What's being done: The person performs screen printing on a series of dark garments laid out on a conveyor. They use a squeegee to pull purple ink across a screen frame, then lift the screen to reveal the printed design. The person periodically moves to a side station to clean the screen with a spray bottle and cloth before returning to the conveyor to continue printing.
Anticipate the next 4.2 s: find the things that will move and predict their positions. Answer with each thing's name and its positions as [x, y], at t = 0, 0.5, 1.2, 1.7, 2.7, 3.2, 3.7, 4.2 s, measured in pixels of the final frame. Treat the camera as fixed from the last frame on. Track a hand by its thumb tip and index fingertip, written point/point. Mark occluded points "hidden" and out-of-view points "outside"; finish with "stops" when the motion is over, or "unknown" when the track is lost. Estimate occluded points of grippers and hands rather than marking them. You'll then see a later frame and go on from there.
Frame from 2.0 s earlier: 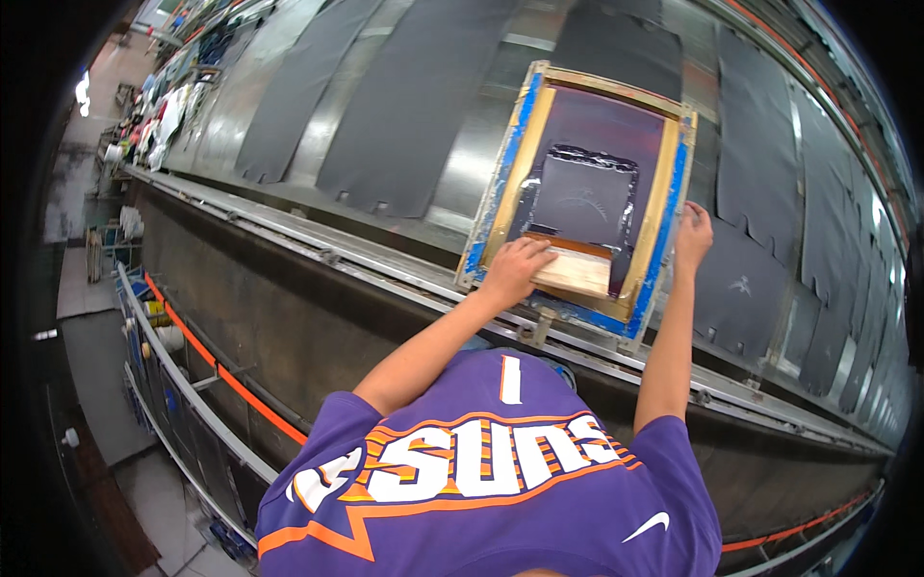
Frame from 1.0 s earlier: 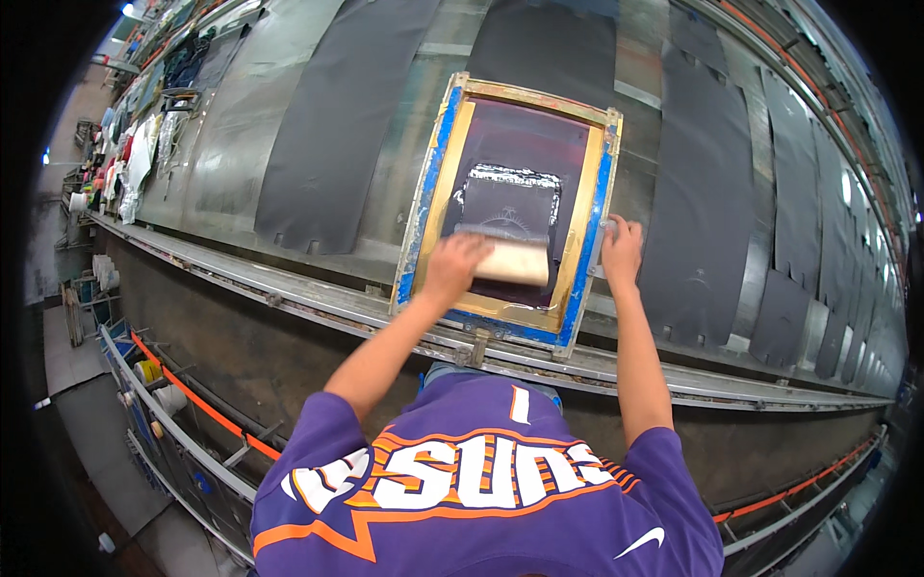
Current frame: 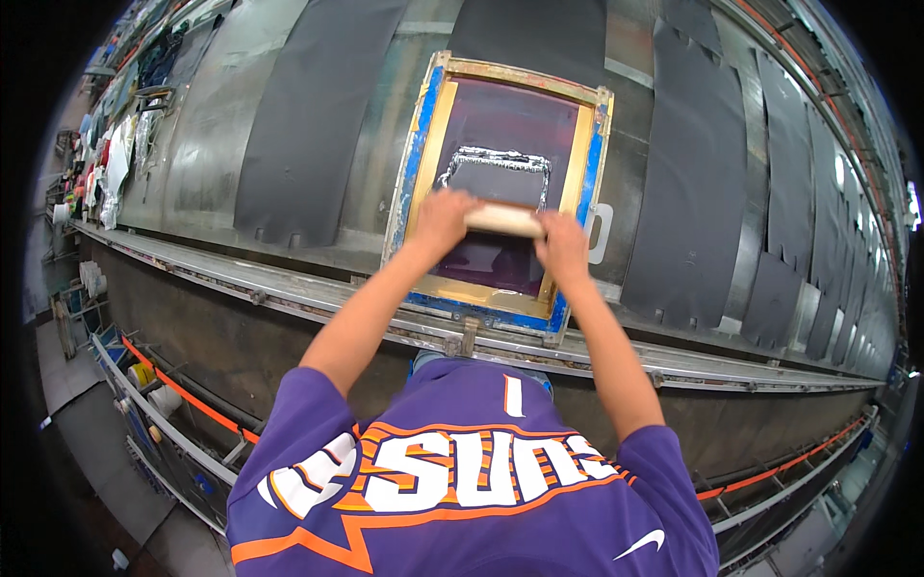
wooden screen printing frame with blue tape: [501, 195] [494, 196] [310, 169] [306, 174] [308, 170] [315, 171] [306, 171] [313, 166]
wooden squeegee: [502, 219] [497, 257] [305, 237] [297, 215] [305, 193] [258, 194] [249, 184] [305, 146]
left hand: [459, 212]/[480, 204] [456, 264]/[478, 245] [284, 251]/[288, 231] [274, 221]/[284, 206] [280, 194]/[293, 182] [253, 217]/[253, 216] [254, 203]/[251, 201] [286, 172]/[292, 149]
right hand: [538, 238]/[536, 217] [598, 198]/[605, 192] [397, 152]/[402, 147] [364, 170]/[377, 146] [330, 205]/[325, 186] [388, 166]/[404, 154] [378, 158]/[386, 147] [383, 160]/[392, 149]

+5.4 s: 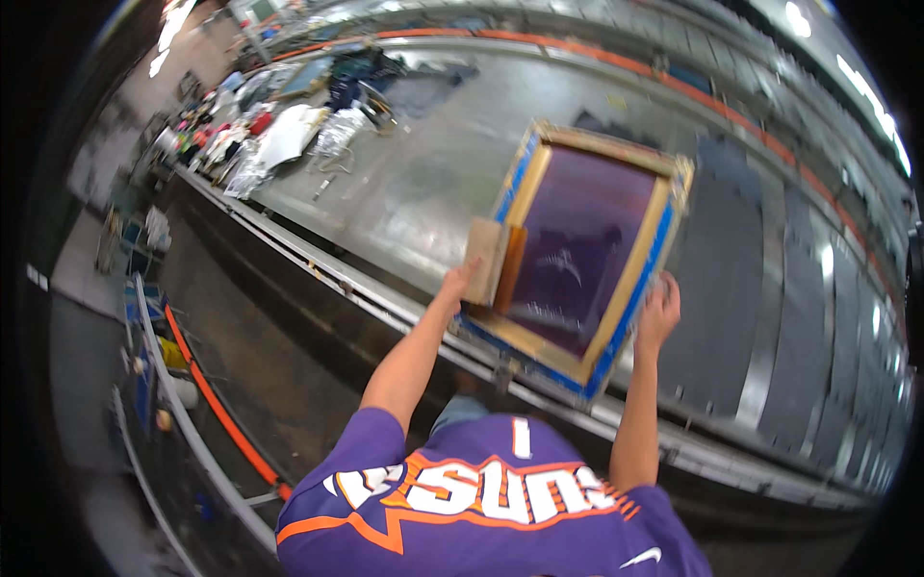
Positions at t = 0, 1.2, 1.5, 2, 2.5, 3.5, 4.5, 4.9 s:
wooden screen printing frame with blue tape: [575, 257] [227, 327] [209, 329] [185, 302] [190, 272] [166, 254] [156, 241] [152, 234]
wooden squeegee: [491, 264] [240, 387] [228, 377] [192, 341] [183, 303] [163, 275] [156, 260] [150, 255]
left hand: [473, 257]/[479, 271] [230, 395]/[243, 400] [220, 383]/[233, 389] [187, 346]/[198, 350] [178, 307]/[188, 312] [159, 275]/[167, 280] [151, 261]/[158, 265] [145, 256]/[151, 260]
right hand: [659, 283]/[660, 272] [246, 275]/[246, 274] [214, 277]/[210, 272] [190, 258]/[190, 260] [201, 236]/[201, 237] [174, 218]/[174, 220] [163, 218]/[163, 219] [157, 214]/[158, 215]

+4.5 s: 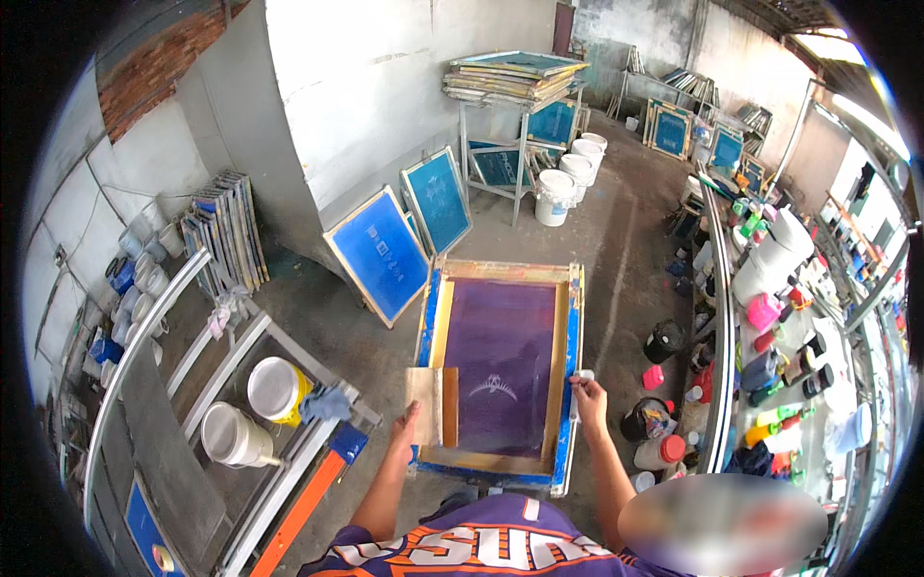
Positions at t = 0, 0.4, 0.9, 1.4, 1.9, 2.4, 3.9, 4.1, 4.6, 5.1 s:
wooden screen printing frame with blue tape: [500, 371] [534, 288] [570, 225] [592, 187] [610, 170] [622, 151] [650, 131] [653, 127] [673, 130] [702, 140]
wooden squeegee: [430, 407] [467, 311] [513, 244] [546, 200] [570, 172] [587, 159] [626, 134] [630, 128] [651, 126] [681, 134]
left hand: [418, 403]/[424, 410] [456, 302]/[456, 318] [510, 235]/[503, 249] [542, 193]/[536, 207] [566, 163]/[562, 175] [585, 152]/[582, 163] [625, 128]/[624, 135] [631, 124]/[628, 131] [651, 121]/[648, 127] [680, 129]/[678, 136]
right hand: [576, 388]/[573, 384] [594, 309]/[591, 308] [615, 243]/[614, 242] [627, 198]/[626, 199] [638, 183]/[637, 184] [645, 156]/[645, 157] [666, 132]/[666, 133] [669, 128]/[669, 129] [686, 135]/[685, 135] [713, 144]/[713, 145]

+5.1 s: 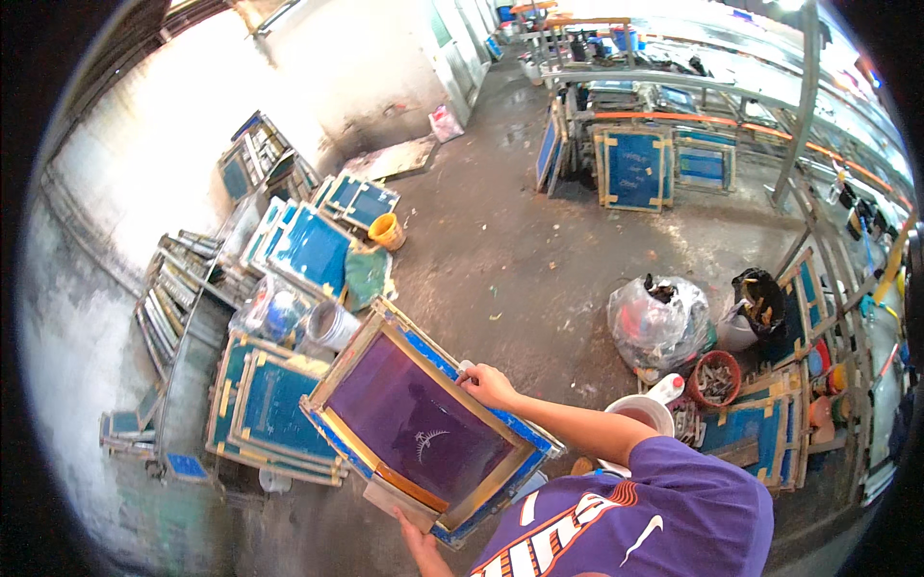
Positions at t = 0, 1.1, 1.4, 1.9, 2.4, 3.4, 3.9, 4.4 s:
wooden screen printing frame with blue tape: [423, 423] [563, 189] [607, 174] [671, 171] [717, 216] [760, 241] [768, 243] [745, 264]
wooden squeegee: [403, 499] [497, 211] [544, 183] [630, 154] [708, 185] [758, 209] [767, 209] [748, 227]
left hand: [391, 510]/[402, 502] [490, 203]/[495, 216] [534, 173]/[539, 188] [626, 144]/[629, 158] [707, 171]/[703, 189] [760, 197]/[753, 211] [770, 197]/[762, 209] [752, 217]/[743, 225]
right hand: [462, 386]/[459, 385] [605, 196]/[603, 196] [638, 180]/[639, 181] [691, 200]/[692, 199] [719, 256]/[721, 258] [753, 274]/[754, 278] [759, 266]/[759, 271] [702, 285]/[698, 295]

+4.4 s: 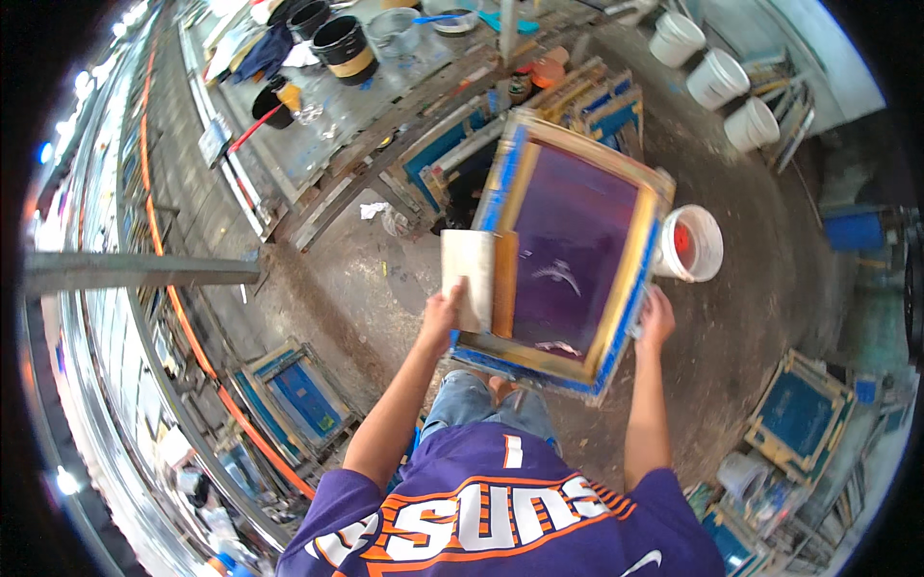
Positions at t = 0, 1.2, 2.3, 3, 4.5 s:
wooden screen printing frame with blue tape: [563, 252] [628, 255] [472, 205] [449, 202] [469, 227]
wooden squeegee: [476, 281] [575, 281] [406, 266] [428, 273] [448, 260]
clear plastic bottle with yellow neck and black cap: [302, 110] [302, 110] [302, 110] [302, 110] [622, 306]
left hand: [457, 283]/[468, 291] [554, 275]/[543, 275] [391, 269]/[404, 273] [410, 279]/[410, 283] [458, 281]/[442, 281]
right hand: [651, 292]/[650, 288] [706, 350]/[696, 353] [570, 215]/[567, 223] [501, 167]/[508, 153] [614, 325]/[626, 286]

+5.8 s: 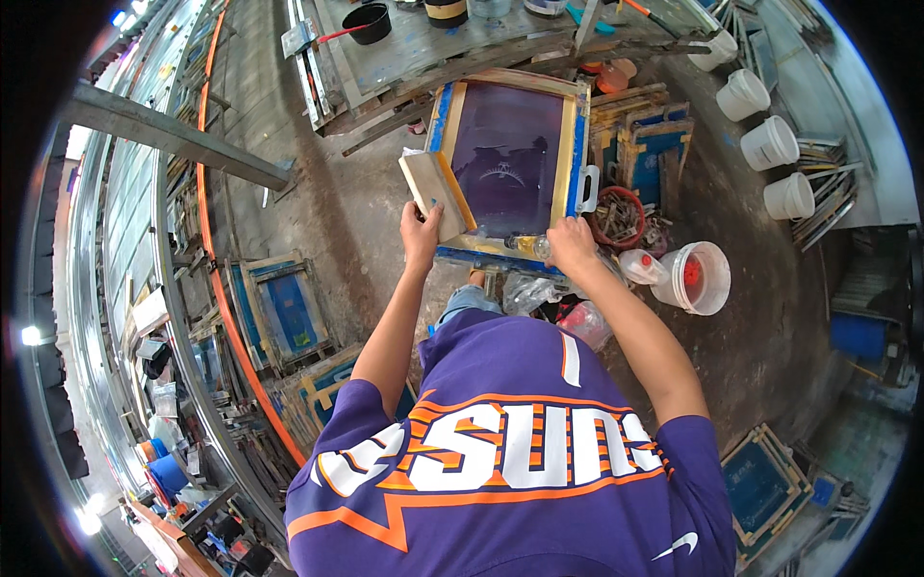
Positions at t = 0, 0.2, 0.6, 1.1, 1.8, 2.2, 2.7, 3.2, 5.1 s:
wooden squeegee: [436, 195] [438, 194] [425, 184] [528, 190] [481, 188] [531, 202] [496, 196] [483, 190] [519, 202]
clear plastic bottle with yellow neck and black cap: [537, 247] [541, 249] [542, 252] [629, 277] [642, 331] [639, 307] [632, 320] [633, 320] [638, 349]
left hand: [439, 203]/[430, 209] [442, 204]/[432, 209] [436, 206]/[422, 207] [533, 211]/[517, 207] [482, 213]/[469, 205] [527, 220]/[512, 214] [495, 217]/[483, 211] [481, 209]/[469, 202] [515, 215]/[508, 209]
right hand: [551, 264]/[558, 243] [555, 267]/[562, 245] [551, 272]/[559, 247] [609, 292]/[636, 274] [622, 338]/[647, 329] [618, 315]/[647, 301] [612, 329]/[637, 316] [610, 327]/[638, 317] [608, 348]/[635, 342]

